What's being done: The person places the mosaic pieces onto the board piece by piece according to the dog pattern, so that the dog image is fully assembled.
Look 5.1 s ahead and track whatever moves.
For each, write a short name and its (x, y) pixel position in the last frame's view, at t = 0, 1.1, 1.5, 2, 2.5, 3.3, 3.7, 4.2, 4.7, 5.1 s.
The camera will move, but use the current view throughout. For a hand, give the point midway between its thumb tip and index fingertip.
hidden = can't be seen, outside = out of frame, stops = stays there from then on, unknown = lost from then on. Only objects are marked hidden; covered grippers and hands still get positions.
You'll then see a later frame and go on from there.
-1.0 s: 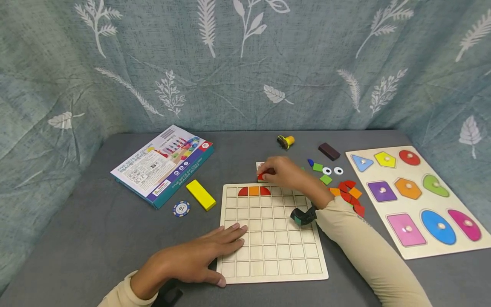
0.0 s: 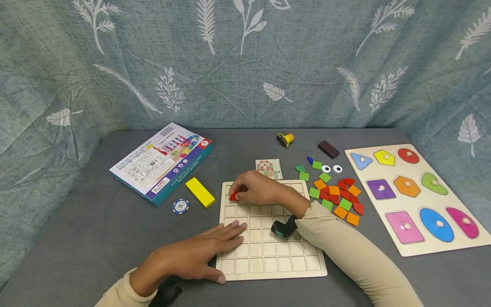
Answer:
right hand: (225, 195) (221, 198) (222, 195) (232, 187) (248, 176) (277, 162) (297, 160) (311, 161) (312, 164) (311, 166)

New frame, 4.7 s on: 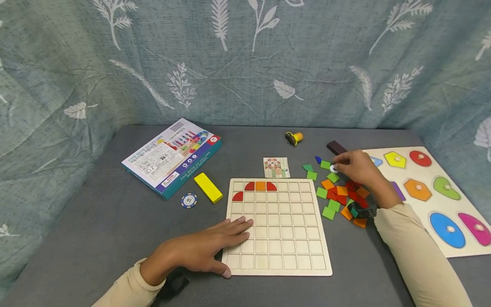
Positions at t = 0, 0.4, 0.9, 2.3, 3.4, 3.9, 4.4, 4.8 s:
round white eye tile: (334, 169) (334, 169) (335, 169) (314, 166) (286, 174) (271, 179) (263, 185) (256, 188)
right hand: (321, 164) (320, 165) (320, 167) (301, 164) (273, 171) (261, 175) (251, 182) (244, 185)

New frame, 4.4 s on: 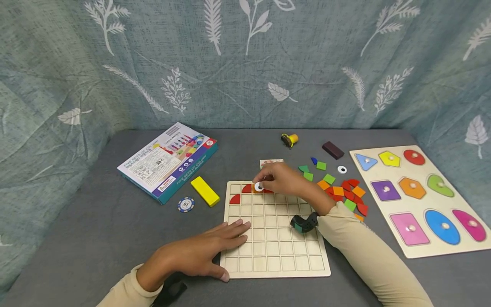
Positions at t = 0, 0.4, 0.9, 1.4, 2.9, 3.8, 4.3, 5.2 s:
round white eye tile: (259, 187) (252, 190) (247, 196) stops
right hand: (247, 184) (241, 187) (237, 191) (236, 195) (264, 176) (301, 167) (319, 163) (329, 167)

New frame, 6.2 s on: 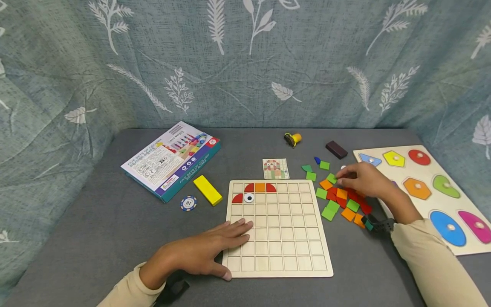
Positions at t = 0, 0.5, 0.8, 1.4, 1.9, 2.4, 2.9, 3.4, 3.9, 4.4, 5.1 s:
red triangle tile: (333, 190) (333, 190) (334, 192) (335, 190) (334, 180) (324, 176) (313, 178) (292, 181) (274, 186) (260, 195) (259, 199)
right hand: (324, 180) (319, 189) (319, 191) (322, 191) (320, 178) (310, 175) (298, 175) (280, 178) (263, 183) (250, 192) (249, 196)

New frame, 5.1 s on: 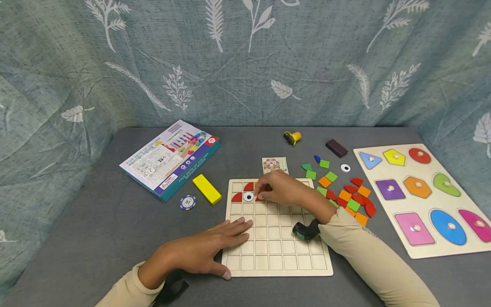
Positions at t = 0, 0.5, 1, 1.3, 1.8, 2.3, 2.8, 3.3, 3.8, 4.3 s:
right hand: (248, 195) (250, 196) (258, 188) (273, 180) (296, 171) (318, 166) (324, 163) (328, 164) (328, 166) (327, 169)

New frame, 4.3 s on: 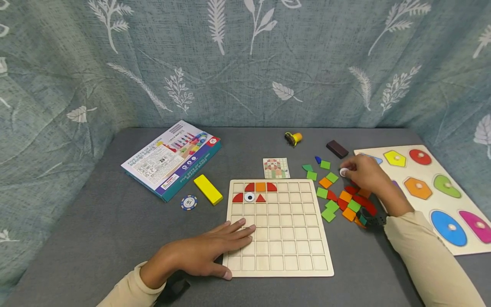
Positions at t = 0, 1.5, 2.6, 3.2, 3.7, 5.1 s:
round white eye tile: (344, 172) (315, 176) (275, 192) (272, 197) stops
right hand: (328, 170) (301, 172) (263, 188) (259, 193) (260, 193) (294, 179)

